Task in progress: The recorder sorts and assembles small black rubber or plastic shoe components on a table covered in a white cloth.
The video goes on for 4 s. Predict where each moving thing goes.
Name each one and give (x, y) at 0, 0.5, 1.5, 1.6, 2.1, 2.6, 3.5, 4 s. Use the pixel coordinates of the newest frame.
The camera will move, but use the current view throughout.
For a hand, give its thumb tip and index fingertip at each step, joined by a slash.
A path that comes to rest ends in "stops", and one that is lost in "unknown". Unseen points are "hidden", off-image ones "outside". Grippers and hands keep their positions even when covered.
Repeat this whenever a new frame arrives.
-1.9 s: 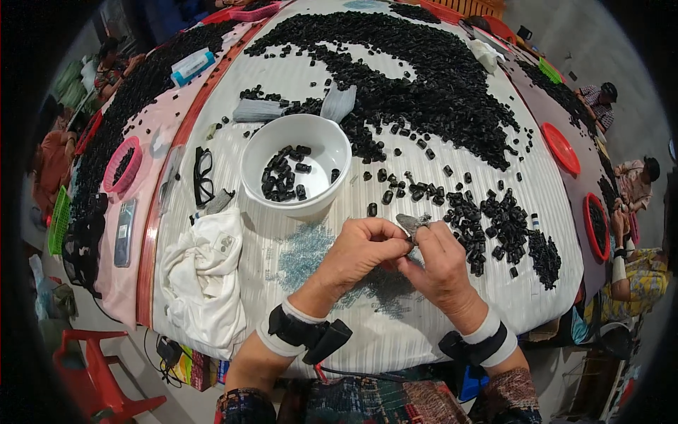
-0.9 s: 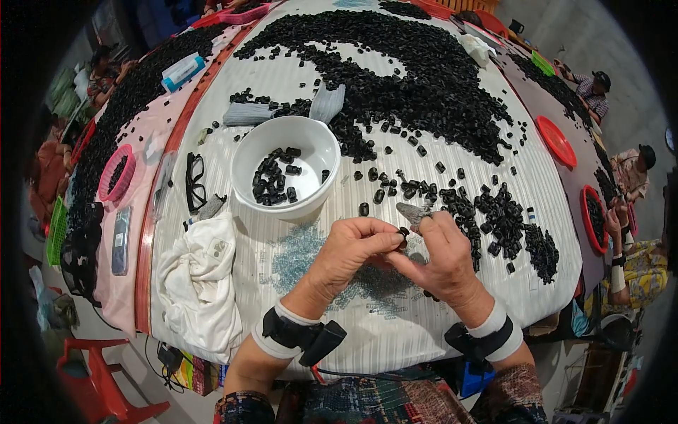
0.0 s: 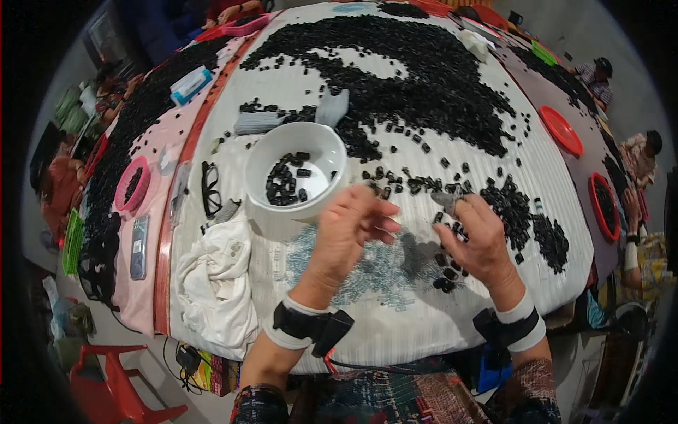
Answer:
small black plastic cap: hidden hidden (396, 223) (397, 222) (399, 216) (405, 217) (405, 216) (370, 191)
left hand: (364, 192)/(377, 200) (265, 165)/(304, 152) (392, 216)/(400, 210) (391, 215)/(399, 208) (389, 218)/(392, 210) (398, 223)/(401, 213) (400, 223)/(401, 213) (367, 198)/(365, 188)
right hand: (442, 229)/(454, 210) (458, 225)/(460, 213) (435, 220)/(429, 204) (438, 218)/(430, 206) (431, 230)/(417, 217) (418, 210)/(420, 196) (422, 215)/(420, 202) (402, 207)/(391, 193)

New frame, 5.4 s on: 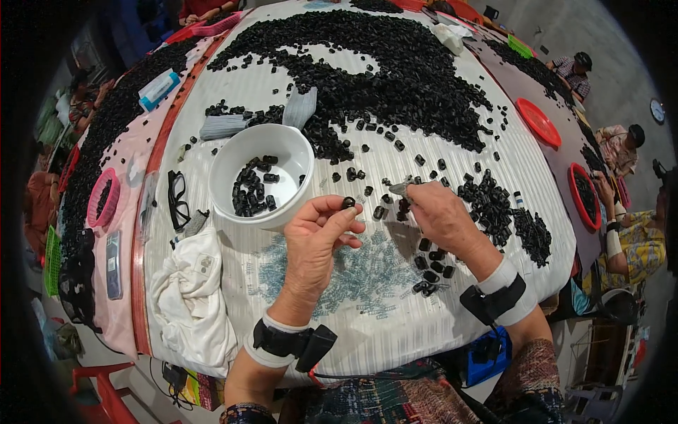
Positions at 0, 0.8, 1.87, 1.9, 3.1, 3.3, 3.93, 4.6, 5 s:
small black plastic cap: (349, 202) (357, 208) (377, 221) (377, 221) (379, 222) (380, 223) stops
left hand: (348, 210)/(345, 201) (356, 216)/(353, 207) (375, 229)/(375, 219) (375, 229)/(375, 219) (378, 230)/(377, 222) (378, 229)/(377, 220) (381, 232)/(378, 225) stops
right hand: (418, 205)/(411, 198) (412, 222)/(404, 216) (389, 214)/(387, 196) (389, 214)/(387, 196) (389, 215)/(389, 200) (391, 213)/(391, 200) (391, 219)/(392, 205) (394, 223)/(395, 215) (391, 224)/(394, 214)

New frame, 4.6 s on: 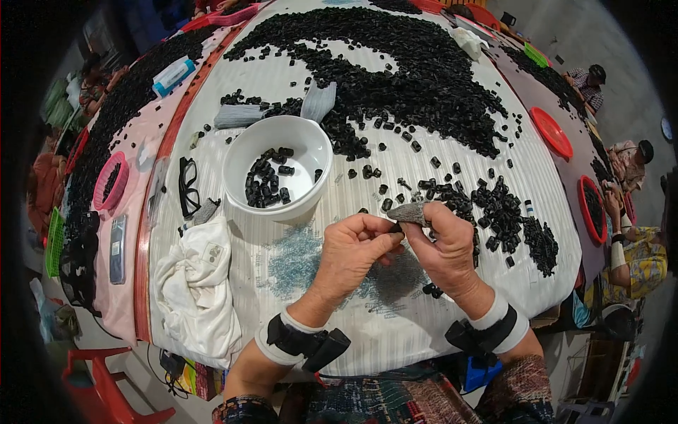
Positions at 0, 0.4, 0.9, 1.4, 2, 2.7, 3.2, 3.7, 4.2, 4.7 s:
small black plastic cap: (396, 228) (397, 226) (397, 225) (386, 220) (392, 229) (398, 235) (395, 227) (276, 154) hidden hidden
left hand: (396, 236)/(394, 228) (393, 231)/(395, 227) (393, 230)/(395, 227) (380, 223)/(385, 225) (388, 230)/(391, 231) (386, 226)/(392, 232) (387, 227)/(393, 230) (270, 165)/(292, 167) (298, 173)/(318, 171) (358, 203)/(366, 209)
right hand: (409, 222)/(411, 215) (407, 224)/(411, 214) (406, 223)/(410, 215) (383, 244)/(394, 213) (391, 249)/(402, 230) (396, 241)/(409, 234) (400, 238)/(408, 218) (431, 204)/(430, 188) (394, 208)/(387, 192) (375, 225)/(375, 202)

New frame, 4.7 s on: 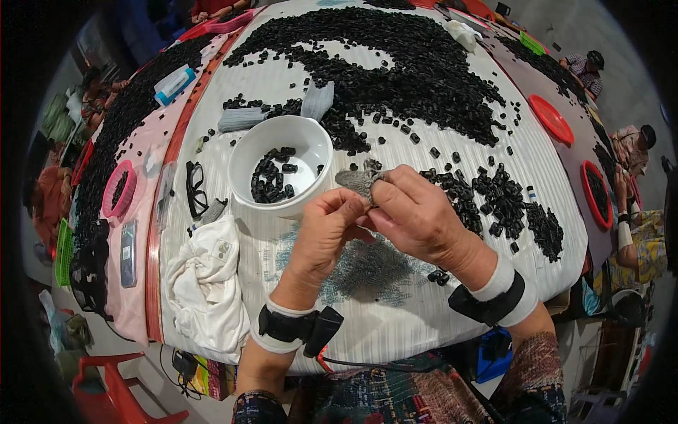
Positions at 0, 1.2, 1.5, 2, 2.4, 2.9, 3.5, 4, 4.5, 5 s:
small black plastic cap: (367, 210) (373, 197) (381, 202) (385, 201) (375, 193) (366, 191) (372, 194) (380, 197) (383, 200) (383, 203)
left hand: (358, 194)/(366, 200) (374, 206)/(373, 197) (383, 208)/(380, 199) (382, 210)/(382, 199) (375, 202)/(374, 193) (367, 198)/(366, 189) (373, 201)/(372, 194) (379, 207)/(378, 197) (383, 209)/(381, 200) (383, 209)/(384, 205)
right hand: (374, 215)/(372, 191) (402, 180)/(397, 166) (395, 194)/(394, 184) (398, 198)/(398, 186) (414, 176)/(411, 166) (393, 173)/(395, 172) (390, 188)/(385, 178) (397, 187)/(399, 171) (393, 192)/(399, 179) (395, 199)/(399, 191)

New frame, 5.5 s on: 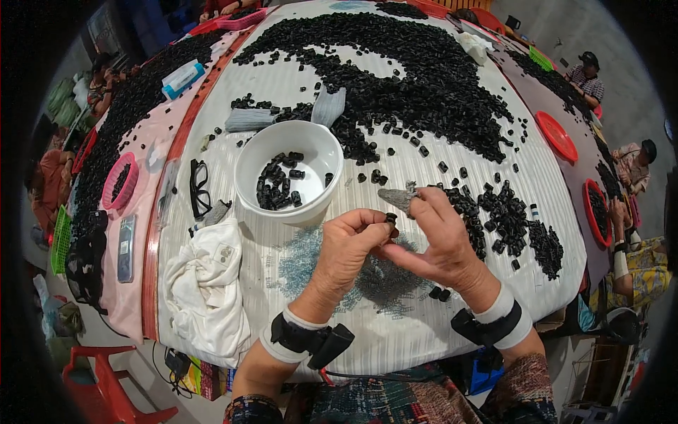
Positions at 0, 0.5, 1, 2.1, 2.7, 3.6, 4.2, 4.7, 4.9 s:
small black plastic cap: (391, 220) (395, 229) (399, 228) (405, 234) (403, 227) hidden hidden hidden hidden
small black plastic cap: hidden hidden hidden hidden hidden hidden (411, 233) (376, 216) (380, 221)
left hand: (384, 224)/(389, 222) (391, 230)/(394, 231) (387, 219)/(395, 228) (399, 234)/(404, 240) (398, 228)/(404, 237) (261, 156)/(272, 151) (389, 221)/(391, 218) (374, 221)/(376, 209) (378, 224)/(381, 214)
right hand: (394, 242)/(408, 212) (395, 250)/(403, 226) (398, 240)/(413, 220) (406, 244)/(420, 233) (424, 238)/(430, 216) (442, 239)/(444, 226) (415, 243)/(419, 220) (430, 233)/(422, 217) (425, 244)/(415, 232)

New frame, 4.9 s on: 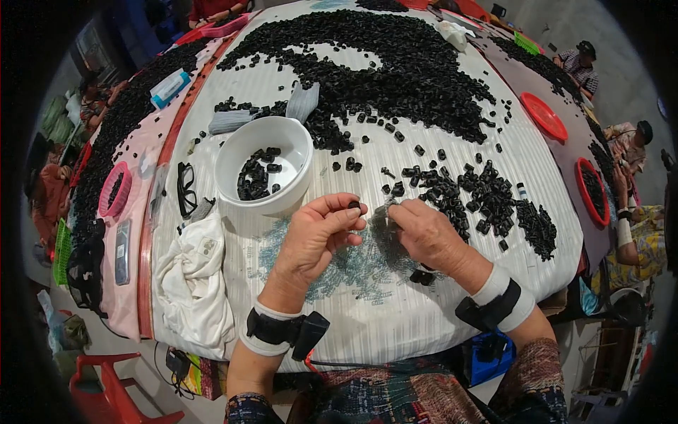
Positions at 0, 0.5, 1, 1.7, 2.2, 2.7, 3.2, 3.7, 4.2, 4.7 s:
small black plastic cap: (354, 206) (375, 221) (385, 227) (384, 224) (383, 228) (384, 225) stops
left hand: (351, 209)/(355, 199) (373, 226)/(374, 217) (383, 234)/(385, 226) (380, 231)/(383, 222) (382, 237)/(386, 229) (379, 231)/(382, 221) (377, 229)/(378, 222) (374, 227)/(376, 218) (377, 229)/(378, 220) (379, 230)/(380, 221)
right hand: (405, 228)/(393, 216) (419, 215)/(415, 199) (401, 225)/(400, 206) (403, 228)/(399, 211) (396, 229)/(394, 215) (403, 227)/(403, 220) (414, 194)/(410, 173) (393, 190)/(389, 185) (401, 207)/(396, 195) (397, 216)/(396, 203)

